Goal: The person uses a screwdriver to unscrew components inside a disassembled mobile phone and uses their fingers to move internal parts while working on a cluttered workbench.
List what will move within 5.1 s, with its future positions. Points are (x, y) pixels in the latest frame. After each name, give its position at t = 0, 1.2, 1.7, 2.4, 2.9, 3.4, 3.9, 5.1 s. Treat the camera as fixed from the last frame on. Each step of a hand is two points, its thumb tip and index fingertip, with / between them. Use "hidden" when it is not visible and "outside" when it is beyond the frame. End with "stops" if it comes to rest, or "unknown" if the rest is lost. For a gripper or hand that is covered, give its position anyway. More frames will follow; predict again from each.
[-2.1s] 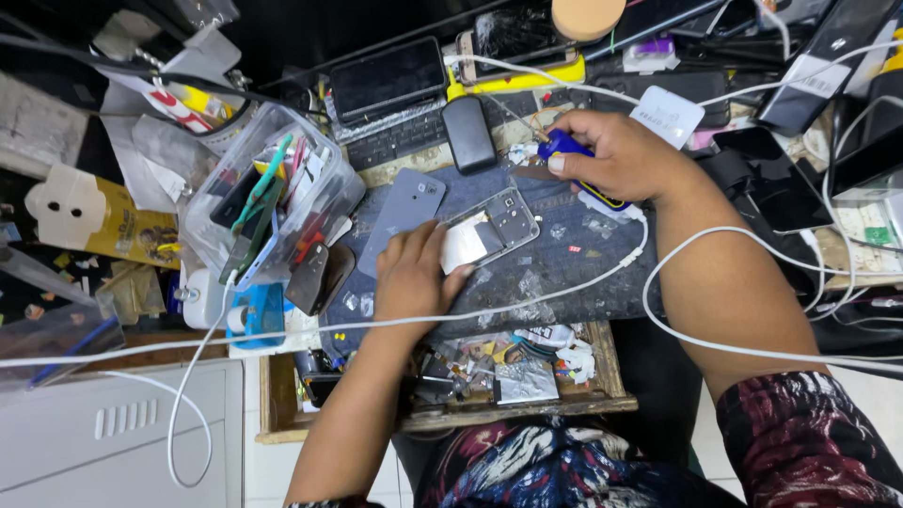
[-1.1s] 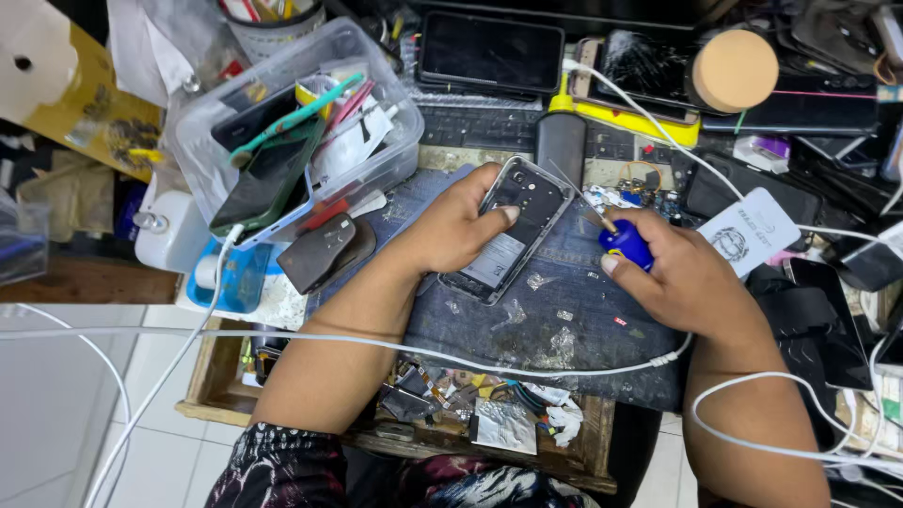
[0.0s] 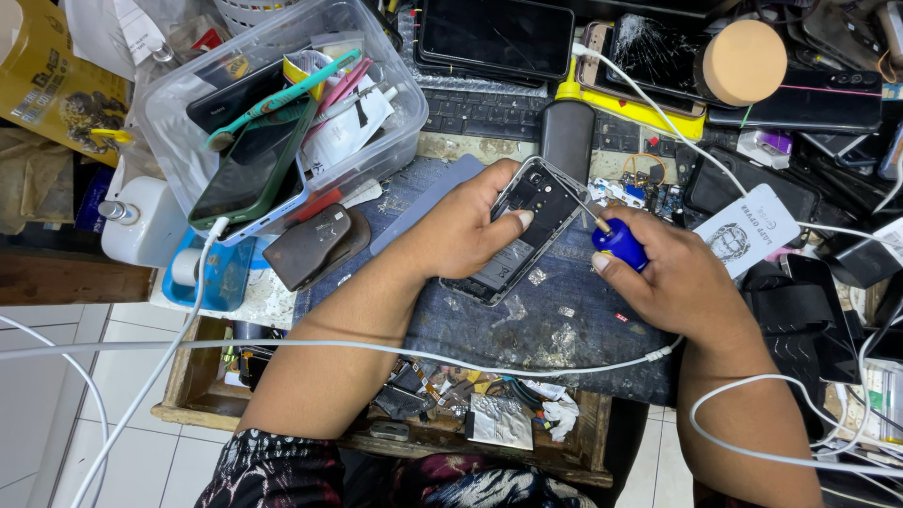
blue corded electric screwdriver tool: (619, 244) (617, 250) (611, 253) stops
left hand: (527, 217)/(537, 185) (528, 222)/(538, 187) (528, 220)/(538, 184) (528, 220)/(539, 181) (519, 236)/(535, 178) (524, 237)/(541, 177) (524, 237)/(542, 178) (519, 245)/(538, 177)
right hand: (599, 263)/(603, 217) (598, 268)/(607, 217) (591, 268)/(599, 217) stops

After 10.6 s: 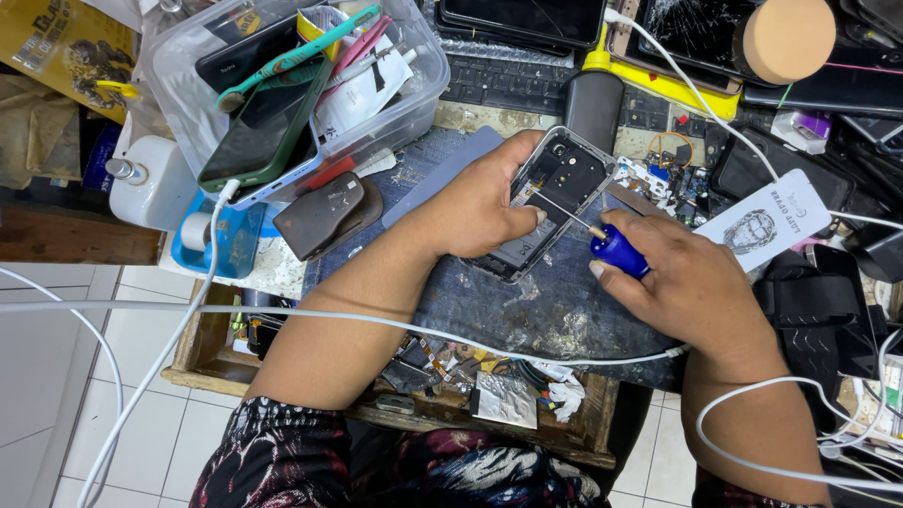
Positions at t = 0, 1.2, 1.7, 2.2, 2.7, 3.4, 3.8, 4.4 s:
opened phone with exposed battery: (542, 203) (541, 205) (542, 205) (526, 162) (515, 153) (507, 138) (516, 135) (521, 144)
blue corded electric screwdriver tool: (618, 251) (614, 251) (622, 242) (672, 219) (641, 213) (620, 222) (609, 223) (608, 229)
left hand: (538, 217)/(560, 142) (538, 219)/(562, 148) (537, 219)/(558, 146) (486, 103)/(522, 89) (482, 99)/(516, 99) (519, 124)/(514, 84) (507, 132)/(525, 46) (517, 161)/(544, 64)
right hand: (600, 273)/(609, 218) (598, 274)/(605, 217) (599, 259)/(616, 206) (647, 231)/(671, 185) (618, 232)/(628, 193) (601, 237)/(612, 196) (592, 240)/(599, 199) (587, 247)/(598, 199)

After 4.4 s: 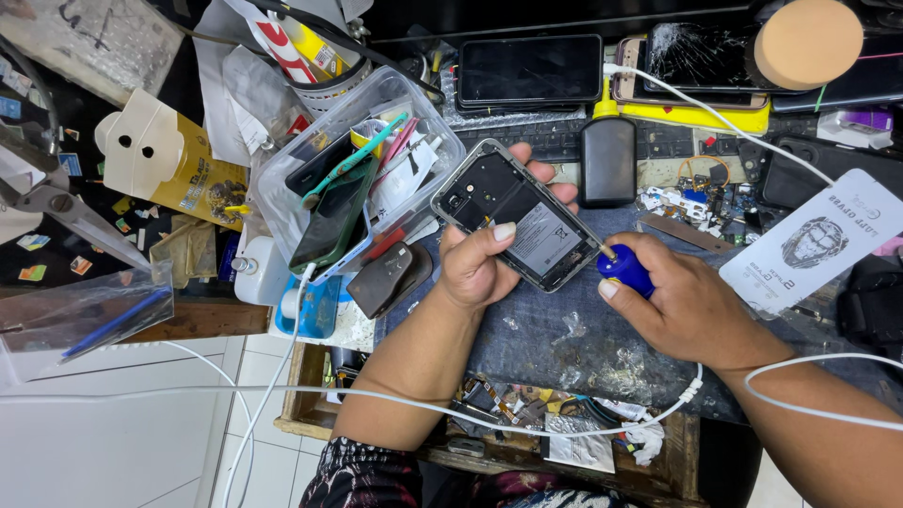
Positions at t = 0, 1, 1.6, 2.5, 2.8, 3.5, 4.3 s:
opened phone with exposed battery: (515, 214) (522, 222) (525, 225) (528, 227) (529, 228) (531, 235) (520, 243)
blue corded electric screwdriver tool: (624, 270) (623, 271) (624, 274) (625, 273) (627, 273) (648, 268) (651, 266)
left hand: (510, 229)/(524, 149) (521, 245)/(535, 158) (527, 251)/(541, 162) (534, 252)/(547, 166) (534, 253)/(549, 166) (529, 254)/(562, 176) (516, 262)/(565, 189)
right hand: (605, 289)/(611, 243) (604, 291)/(612, 244) (605, 295)/(611, 244) (605, 294)/(611, 244) (607, 295)/(613, 245) (627, 287)/(633, 238) (634, 287)/(637, 230)

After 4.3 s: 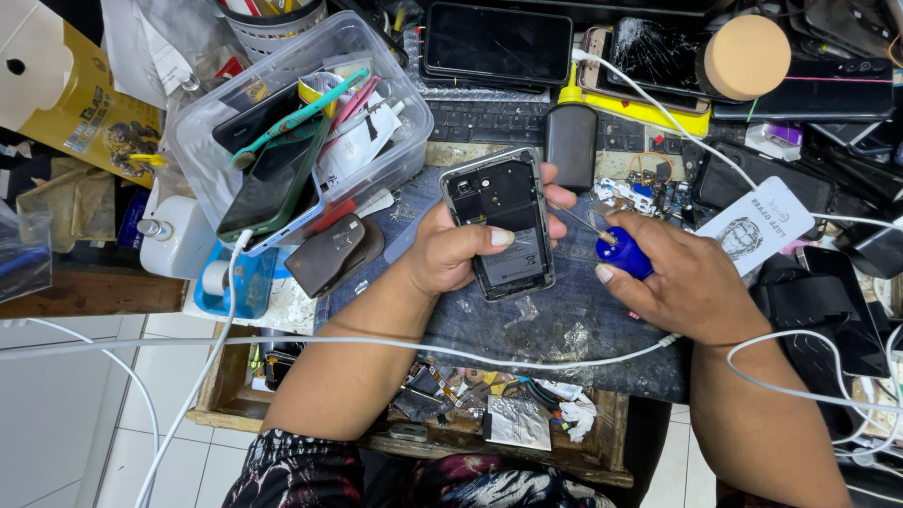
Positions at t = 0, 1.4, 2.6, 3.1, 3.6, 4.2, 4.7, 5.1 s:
opened phone with exposed battery: (498, 223) (503, 228) (429, 169) (429, 178) (469, 182) (421, 176) stops
blue corded electric screwdriver tool: (622, 253) (608, 258) (587, 268) (595, 269) (561, 279) (569, 286) stops
left hand: (496, 243)/(547, 168) (500, 250)/(551, 171) (300, 175)/(405, 79) (290, 187)/(414, 94) (366, 221)/(498, 123) (304, 208)/(437, 96) (306, 207)/(444, 100) (303, 209)/(443, 104)
right hand: (604, 273)/(611, 216) (590, 276)/(600, 224) (571, 290)/(573, 246) (577, 290)/(586, 238) (550, 304)/(533, 250) (555, 306)/(541, 254) stops

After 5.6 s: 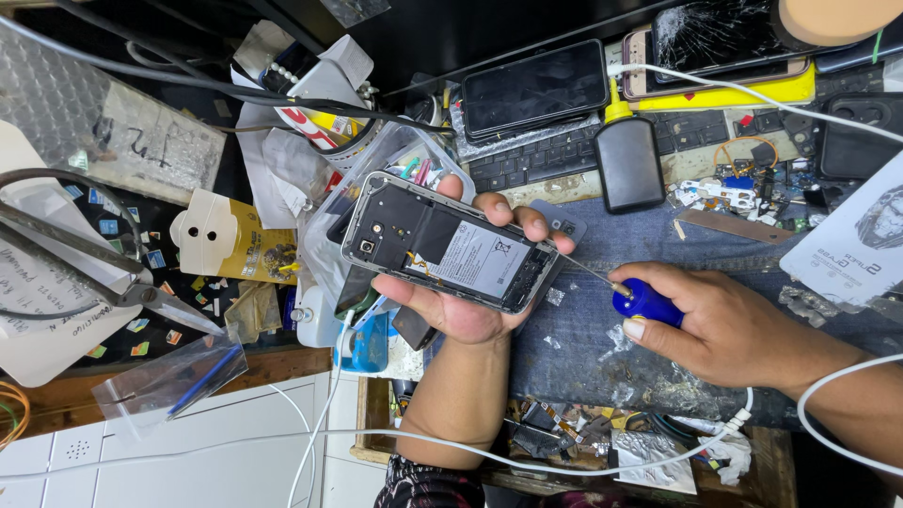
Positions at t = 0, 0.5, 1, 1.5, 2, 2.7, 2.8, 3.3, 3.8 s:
opened phone with exposed battery: (449, 243) (458, 241) (472, 245) (471, 242) (469, 240) (468, 244) (471, 244) (476, 247) (479, 239)
blue corded electric screwdriver tool: (646, 303) (645, 307) (650, 300) (646, 303) (651, 302) (652, 297) (650, 297) (652, 296) (659, 285)
left hand: (374, 287)/(457, 190) (384, 283)/(474, 193) (390, 286)/(486, 191) (389, 283)/(484, 190) (387, 279)/(479, 186) (387, 288)/(480, 190) (392, 286)/(485, 190) (397, 288)/(489, 190) (399, 274)/(492, 181)
right hand: (623, 326)/(609, 274) (622, 330)/(608, 276) (633, 325)/(615, 267) (628, 328)/(613, 267) (625, 327)/(618, 268) (625, 324)/(617, 263) (625, 324)/(617, 263) (632, 320)/(620, 261) (638, 312)/(632, 252)

